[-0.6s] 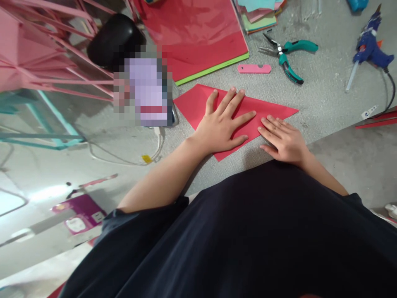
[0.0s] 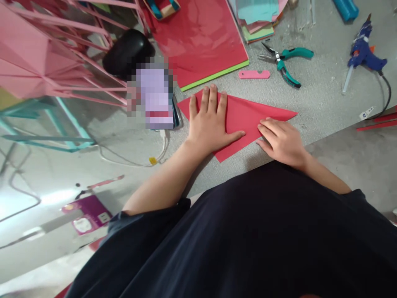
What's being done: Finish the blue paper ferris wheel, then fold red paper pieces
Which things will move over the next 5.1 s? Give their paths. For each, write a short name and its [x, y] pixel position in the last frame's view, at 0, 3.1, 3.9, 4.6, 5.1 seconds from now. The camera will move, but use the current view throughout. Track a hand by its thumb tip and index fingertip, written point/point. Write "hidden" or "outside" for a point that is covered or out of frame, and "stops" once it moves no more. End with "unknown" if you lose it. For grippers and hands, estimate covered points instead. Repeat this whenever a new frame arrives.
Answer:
red folded paper sheet: [231, 122] [247, 129] [247, 134] [232, 129] [205, 109]
left hand: [244, 132]/[229, 90] [225, 113]/[231, 102] [221, 109]/[229, 110] [191, 97]/[195, 104] [141, 80]/[145, 92]

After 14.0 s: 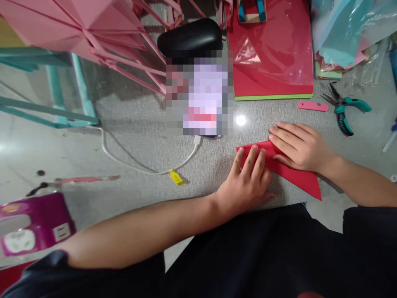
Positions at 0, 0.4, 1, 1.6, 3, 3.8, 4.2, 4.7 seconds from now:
red folded paper sheet: [287, 163] [284, 164] [279, 167] [277, 166] [278, 168] [281, 169] [277, 168] [276, 170]
left hand: [272, 192]/[265, 168] [270, 180]/[262, 167] [269, 177]/[264, 161] [267, 176]/[265, 161] [268, 177]/[264, 165] [266, 176]/[261, 153] [263, 178]/[248, 147] [263, 165]/[253, 148]
right hand: [270, 156]/[266, 139] [275, 174]/[269, 137] [305, 149]/[292, 131] [263, 181]/[262, 150] [268, 176]/[266, 152] [288, 170]/[295, 146] [290, 157]/[293, 144] [289, 159]/[298, 160]

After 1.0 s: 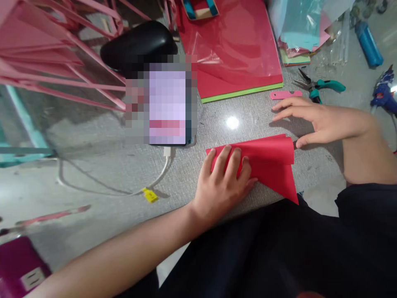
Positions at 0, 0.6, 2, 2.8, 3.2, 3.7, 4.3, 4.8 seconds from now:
red folded paper sheet: [264, 163] [261, 162] [263, 164] [268, 164] [265, 164] [264, 166] [288, 145] [253, 117]
left hand: [256, 175]/[247, 160] [254, 175]/[248, 160] [255, 175]/[248, 163] [254, 174]/[245, 152] [252, 177]/[231, 148] [248, 163]/[235, 148] [226, 167]/[211, 144] [239, 175]/[248, 131]
right hand: [287, 140]/[270, 124] [249, 180]/[242, 149] [254, 174]/[247, 150] [275, 164]/[279, 138] [276, 150]/[277, 136] [275, 153]/[284, 152] [291, 167]/[286, 167] [257, 160]/[251, 166]

